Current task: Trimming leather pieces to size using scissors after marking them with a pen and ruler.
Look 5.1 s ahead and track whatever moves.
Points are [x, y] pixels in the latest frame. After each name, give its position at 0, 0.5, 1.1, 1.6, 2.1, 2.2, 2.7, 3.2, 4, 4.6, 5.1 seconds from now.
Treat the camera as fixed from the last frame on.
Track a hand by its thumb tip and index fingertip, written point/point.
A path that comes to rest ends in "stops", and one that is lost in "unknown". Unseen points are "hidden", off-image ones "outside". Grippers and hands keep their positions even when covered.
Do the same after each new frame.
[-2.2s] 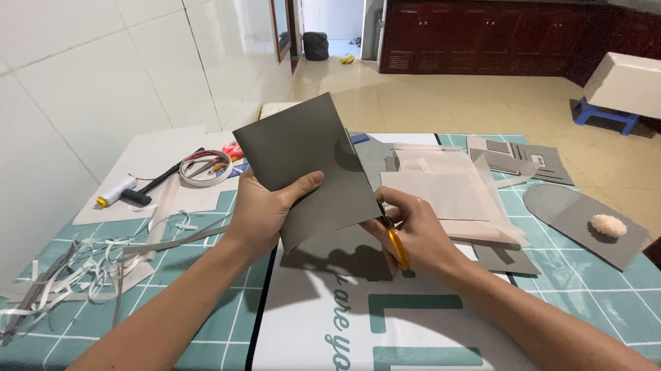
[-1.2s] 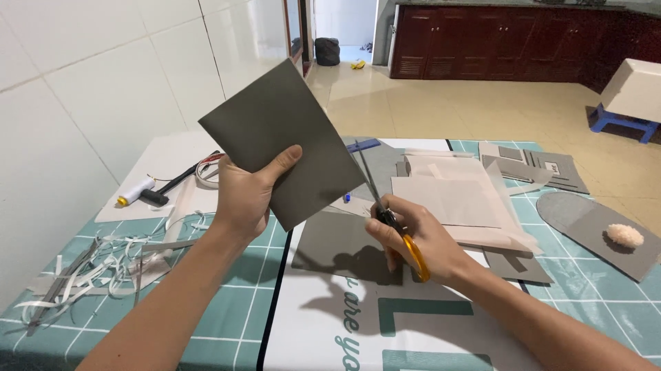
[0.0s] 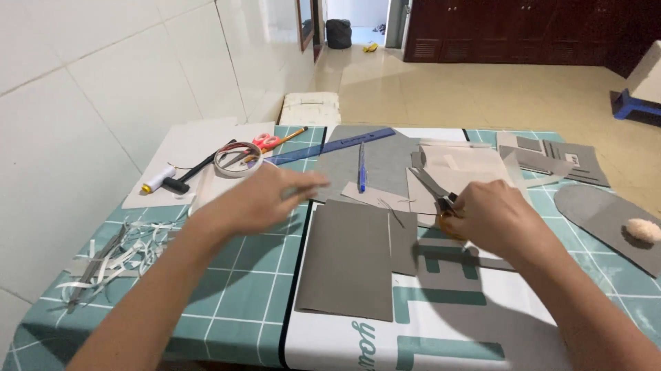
blue plastic ruler: [324, 147] [324, 147] [324, 147] [334, 147] [329, 110] [322, 97] [327, 168] [365, 272] [376, 277] [379, 279] [380, 280]
blue ballpoint pen: [362, 168] [362, 168] [362, 168] [363, 164] [371, 183] [370, 184] [379, 157] [456, 160] [480, 163] [497, 172] [458, 191]
left hand: [312, 193]/[326, 185] [324, 288]/[325, 201] [336, 192]/[326, 189] [311, 157]/[301, 146] [325, 121]/[322, 126] [322, 107]/[323, 105] [329, 174]/[307, 128] [372, 270]/[374, 195] [379, 328]/[385, 219] stops
right hand: [448, 225]/[456, 215] [335, 251]/[312, 215] [326, 301]/[290, 283] [358, 173]/[368, 166] [364, 176]/[367, 173] [363, 176]/[367, 172] [381, 143]/[369, 151] [444, 168]/[428, 164] [450, 158]/[479, 190] [494, 134]/[451, 151] [413, 179]/[423, 192]

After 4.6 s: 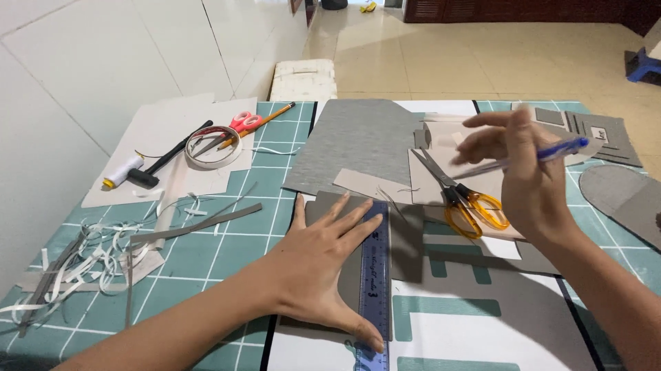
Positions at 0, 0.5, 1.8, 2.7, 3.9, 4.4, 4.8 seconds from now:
blue ballpoint pen: [522, 159] [471, 181] [502, 179] [504, 174] [430, 223] [427, 260] [512, 182]
right hand: [522, 111]/[462, 130] [416, 166]/[427, 180] [453, 153]/[464, 172] [451, 148]/[459, 169] [387, 203]/[410, 219] [377, 230]/[410, 254] [447, 157]/[447, 185]

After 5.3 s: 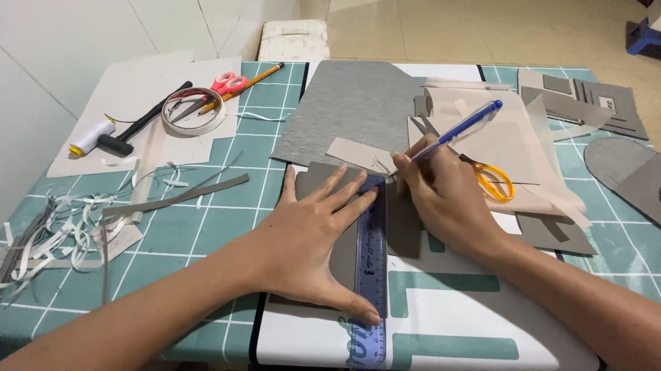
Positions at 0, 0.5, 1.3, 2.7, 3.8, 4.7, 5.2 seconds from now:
blue ballpoint pen: [446, 137] [437, 142] [431, 159] [415, 264] [414, 237] [421, 226] [447, 174]
right hand: [397, 156]/[404, 173] [390, 161]/[399, 178] [388, 186]/[403, 212] [377, 298]/[401, 301] [374, 283]/[407, 289] [379, 272]/[405, 287] [400, 215]/[400, 227]

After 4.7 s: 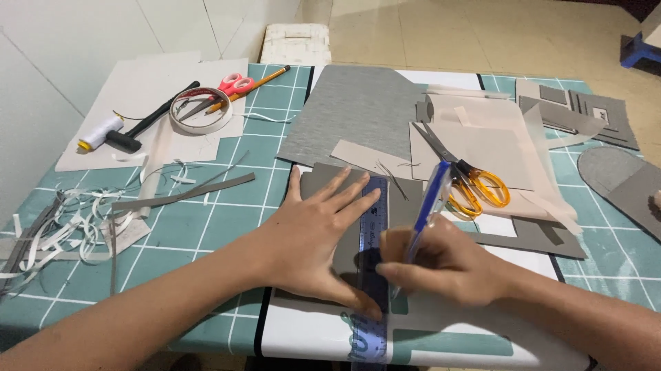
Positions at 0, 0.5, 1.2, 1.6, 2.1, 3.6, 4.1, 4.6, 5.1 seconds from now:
folded dark grey leather piece: [342, 242] [342, 242] [342, 242] [342, 242] [335, 242] [322, 137] [284, 99] [265, 82] [265, 81]
orange-handled scissors: [460, 171] [460, 171] [460, 171] [460, 171] [458, 176] [418, 161] [417, 166] [400, 206] [397, 205]
blue plastic ruler: [372, 268] [371, 268] [324, 255] [250, 211] [224, 260] stops
blue ballpoint pen: [421, 225] [449, 177] [485, 156] [452, 172] [393, 153] stops
left hand: [371, 318]/[379, 189] [374, 321]/[380, 187] [343, 221]/[333, 150] [282, 165]/[287, 125] [331, 227]/[281, 213] [320, 152]/[314, 115] [319, 154]/[306, 132] [314, 153]/[302, 121] [311, 152]/[299, 117]
right hand: [380, 269]/[405, 285] [401, 216]/[400, 228] [460, 105]/[440, 134] [418, 136]/[416, 155] [455, 187]/[459, 174] [390, 190]/[388, 151] [411, 175]/[385, 159] [384, 223]/[369, 198] [378, 218]/[372, 203]

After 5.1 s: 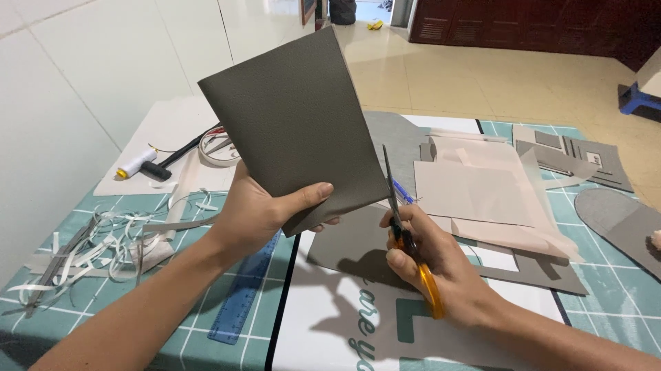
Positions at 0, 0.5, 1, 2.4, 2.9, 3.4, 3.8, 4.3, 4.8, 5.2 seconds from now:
folded dark grey leather piece: [296, 129] [293, 128] [293, 128] [291, 127] [298, 134] [298, 135] [299, 136] [298, 135] [301, 137] [305, 143]
left hand: [329, 187]/[319, 157] [329, 186]/[320, 158] [329, 185]/[322, 164] [328, 187]/[322, 169] [332, 191]/[325, 168] [330, 189]/[325, 160] [330, 190]/[326, 169] [330, 187]/[327, 168] [331, 190]/[329, 169] [335, 193]/[330, 174]

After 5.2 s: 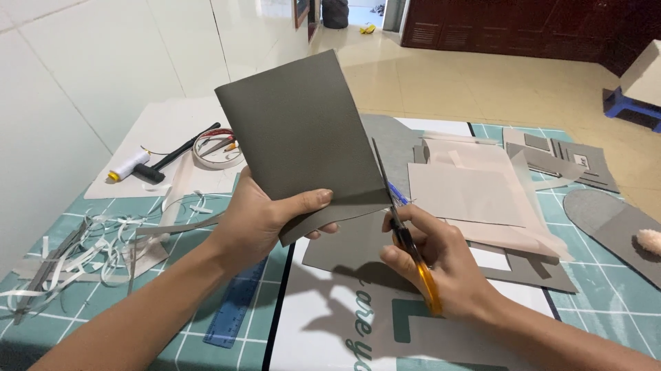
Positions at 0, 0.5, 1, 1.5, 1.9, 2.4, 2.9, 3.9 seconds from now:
folded dark grey leather piece: [303, 144] [301, 144] [309, 150] [305, 147] [304, 147] [312, 152] [313, 153] [315, 158]
left hand: [332, 194]/[328, 175] [332, 195]/[326, 180] [338, 197]/[332, 178] [336, 199]/[331, 181] [337, 199]/[332, 181] [340, 200]/[335, 181] [341, 204]/[336, 190] [344, 206]/[337, 182]
right hand: [381, 248]/[384, 241] [376, 248]/[386, 245] [383, 249]/[385, 239] [379, 245]/[386, 237] [376, 245]/[390, 242] [384, 245]/[384, 236] [378, 244]/[393, 237] [380, 240]/[393, 226]

